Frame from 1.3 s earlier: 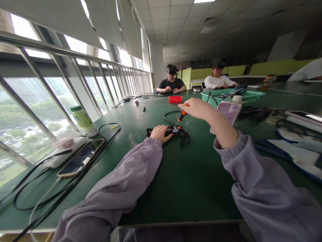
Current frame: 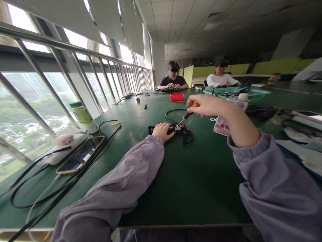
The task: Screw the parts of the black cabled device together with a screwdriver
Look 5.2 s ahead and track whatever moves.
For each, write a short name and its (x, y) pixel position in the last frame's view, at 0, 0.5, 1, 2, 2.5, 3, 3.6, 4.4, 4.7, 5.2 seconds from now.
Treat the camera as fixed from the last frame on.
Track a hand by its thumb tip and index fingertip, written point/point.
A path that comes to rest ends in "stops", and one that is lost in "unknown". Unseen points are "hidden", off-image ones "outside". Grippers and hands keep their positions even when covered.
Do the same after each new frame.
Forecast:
right hand: (189, 113)/(188, 110) (187, 111)/(188, 110) (184, 109)/(188, 109) (184, 106)/(187, 109) (186, 108)/(187, 107) (189, 111)/(188, 108) (187, 111)/(185, 105) (187, 111)/(184, 104) (185, 109)/(188, 112) (183, 110)/(185, 113)

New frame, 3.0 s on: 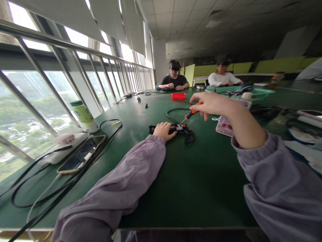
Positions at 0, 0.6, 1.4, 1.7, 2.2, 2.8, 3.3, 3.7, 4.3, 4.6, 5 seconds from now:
right hand: (191, 109)/(190, 107) (189, 110)/(187, 103) (189, 109)/(186, 103) (187, 107)/(190, 111) (185, 109)/(188, 112) (188, 111)/(185, 105) (187, 110)/(187, 108) (187, 109)/(185, 101) (186, 109)/(188, 110) (193, 114)/(190, 114) (199, 112)/(197, 114)

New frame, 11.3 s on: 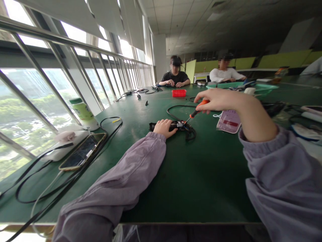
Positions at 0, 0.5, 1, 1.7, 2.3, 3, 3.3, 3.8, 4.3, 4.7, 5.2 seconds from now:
right hand: (195, 111)/(195, 107) (193, 109)/(196, 112) (193, 106)/(199, 113) (196, 107)/(192, 101) (193, 104)/(198, 111) (196, 108)/(193, 101) (194, 106)/(195, 107) (194, 108)/(191, 101) (191, 109)/(194, 111) (191, 109)/(194, 111) (192, 109)/(192, 107)

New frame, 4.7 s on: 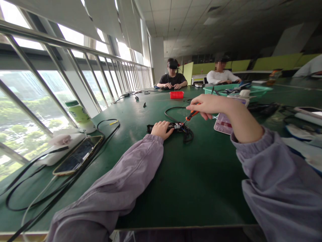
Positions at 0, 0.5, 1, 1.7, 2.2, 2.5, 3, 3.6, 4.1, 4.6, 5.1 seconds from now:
orange and black screwdriver: (191, 116) (190, 114) (190, 113) (190, 113) (190, 113) (191, 114) (190, 112) (190, 115) (191, 117) (191, 116) (203, 113)
right hand: (187, 111)/(191, 113) (188, 111)/(189, 109) (191, 111)/(186, 102) (189, 112)/(187, 107) (191, 113)/(188, 107) (191, 114)/(189, 110) (192, 110)/(188, 105) (189, 112)/(190, 111) (189, 111)/(191, 114) (191, 113)/(193, 115) (202, 109)/(203, 111)

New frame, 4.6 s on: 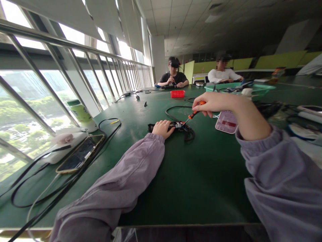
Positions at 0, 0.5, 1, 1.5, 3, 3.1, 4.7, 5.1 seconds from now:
orange and black screwdriver: (193, 114) (205, 112) (201, 116) (201, 116) (193, 116) (192, 117) (187, 126) (187, 126)
black cabled device: (168, 127) (167, 128) (152, 130) (112, 122) (168, 128) (168, 129) (166, 125) (167, 126)
left hand: (174, 128)/(171, 125) (171, 130)/(170, 125) (156, 132)/(152, 131) (118, 125)/(110, 122) (172, 132)/(173, 124) (171, 130)/(171, 124) (129, 127)/(134, 131) (161, 137)/(162, 140)
right hand: (193, 112)/(195, 114) (204, 107)/(205, 109) (198, 113)/(201, 117) (199, 112)/(200, 114) (187, 113)/(191, 117) (184, 114)/(189, 117) (186, 131)/(184, 127) (187, 131)/(184, 126)

